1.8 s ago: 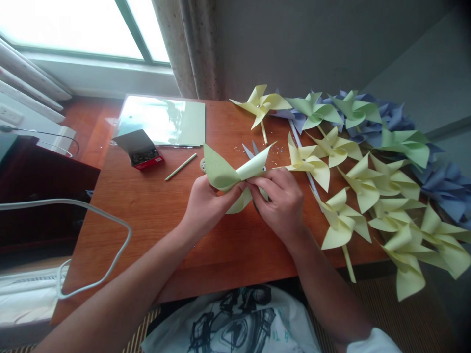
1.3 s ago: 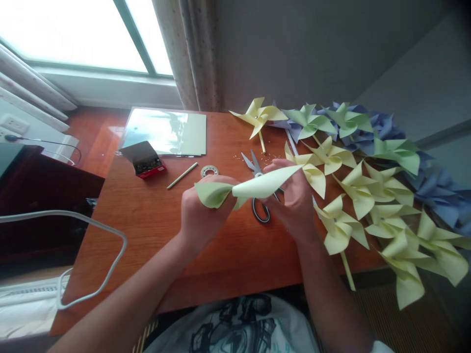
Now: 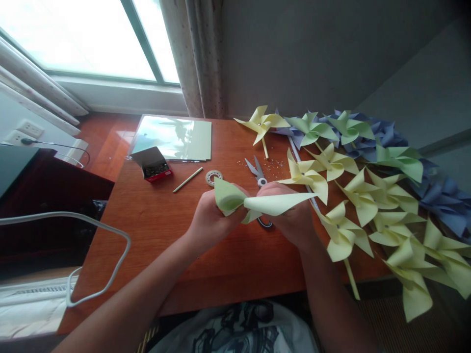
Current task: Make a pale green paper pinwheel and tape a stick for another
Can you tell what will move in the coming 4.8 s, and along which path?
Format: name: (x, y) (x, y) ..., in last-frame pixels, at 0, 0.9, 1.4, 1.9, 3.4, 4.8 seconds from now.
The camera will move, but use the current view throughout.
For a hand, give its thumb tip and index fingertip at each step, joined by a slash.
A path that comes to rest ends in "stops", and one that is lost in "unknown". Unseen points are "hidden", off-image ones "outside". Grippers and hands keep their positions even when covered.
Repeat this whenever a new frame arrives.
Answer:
pale green paper pinwheel: (246, 203) (254, 225) (253, 225) (250, 228) stops
pale green rolled paper stick: (188, 179) (191, 175) (196, 171) (231, 195) (249, 211) (241, 203)
left hand: (255, 206)/(252, 207) (198, 172)/(199, 170) (206, 169)/(210, 168) (234, 185)/(237, 181) (253, 208)/(251, 212) (247, 195)/(248, 197)
right hand: (258, 205)/(257, 206) (259, 226)/(260, 222) (258, 225)/(258, 223) (259, 226)/(256, 224) (269, 225)/(255, 223) (263, 225)/(256, 224)

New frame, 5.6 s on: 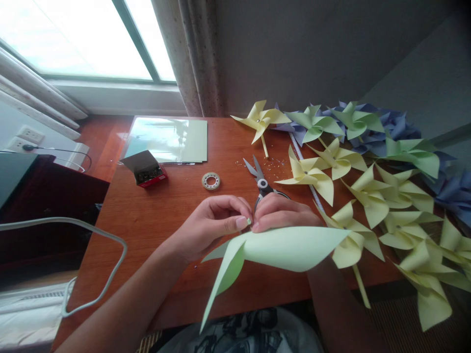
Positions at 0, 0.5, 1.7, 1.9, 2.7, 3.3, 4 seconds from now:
left hand: (251, 223)/(251, 225) (251, 220)/(251, 224) (252, 218)/(252, 221) (253, 218)/(252, 222) (252, 218)/(251, 221) (252, 222)/(252, 225) (252, 233)/(248, 234)
right hand: (263, 239)/(251, 237) (264, 232)/(252, 234) (261, 226)/(252, 231) (261, 227)/(251, 231) (257, 224)/(252, 230) (256, 228)/(251, 233) (261, 234)/(255, 240)

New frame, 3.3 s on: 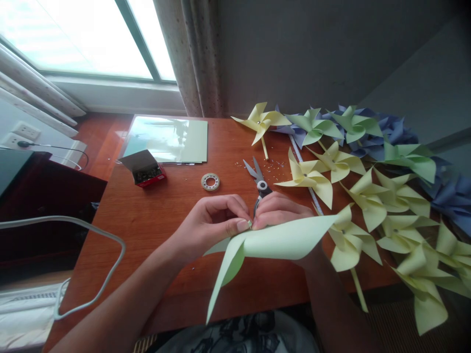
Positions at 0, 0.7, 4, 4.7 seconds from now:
pale green paper pinwheel: (247, 244) (250, 252) (228, 201) (222, 183)
pale green rolled paper stick: (249, 226) (250, 233) hidden (235, 227)
left hand: (252, 224)/(252, 228) (251, 235)/(248, 237) (234, 209)/(236, 196) (234, 206)/(235, 199)

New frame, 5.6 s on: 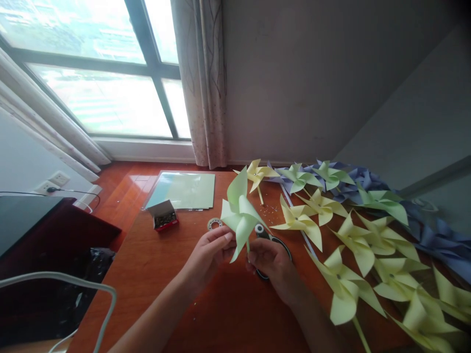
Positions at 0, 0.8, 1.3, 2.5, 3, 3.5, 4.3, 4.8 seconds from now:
pale green paper pinwheel: (241, 215) (246, 215) (254, 217) hidden hidden (246, 221) (232, 231) (235, 228)
left hand: (237, 236)/(237, 239) (236, 242)/(241, 241) (231, 232)/(234, 235) stops

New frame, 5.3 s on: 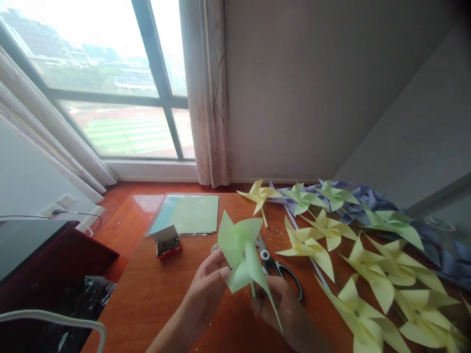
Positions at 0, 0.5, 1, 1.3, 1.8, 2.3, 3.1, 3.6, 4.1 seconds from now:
pale green paper pinwheel: (244, 253) (238, 262) (239, 260) (247, 251) (254, 259) (251, 255) (247, 251) (258, 239) (252, 237)
pale green rolled paper stick: (253, 288) (250, 294) (251, 299) (258, 292) hidden hidden hidden hidden hidden
left hand: (234, 269)/(242, 255) (246, 279)/(244, 270) (245, 276)/(243, 266) (240, 273)/(241, 259) (232, 253)/(231, 258) (232, 255)/(233, 259) (228, 265)/(223, 233) (247, 299)/(268, 277) (244, 287)/(259, 280)
right hand: (247, 304)/(257, 312) (246, 306)/(246, 311) (250, 296)/(250, 309) (256, 285)/(253, 297) (264, 291)/(250, 300) (265, 289)/(253, 305) (263, 286)/(257, 305) (264, 271)/(256, 279) (259, 270)/(251, 262)

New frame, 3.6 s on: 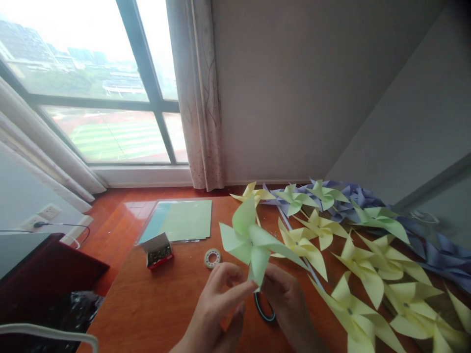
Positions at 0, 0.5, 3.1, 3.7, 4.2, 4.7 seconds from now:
pale green paper pinwheel: (251, 243) (244, 241) (227, 254) (225, 248) (251, 234) (359, 212)
pale green rolled paper stick: hidden hidden (248, 278) (247, 266) (276, 254) (381, 235)
left hand: (241, 306)/(261, 282) (237, 294)/(252, 285) unknown
right hand: (256, 276)/(250, 285) (252, 275)/(245, 267) (256, 294)/(256, 296) (255, 271)/(250, 278) (280, 262)/(271, 263) (386, 241)/(375, 240)

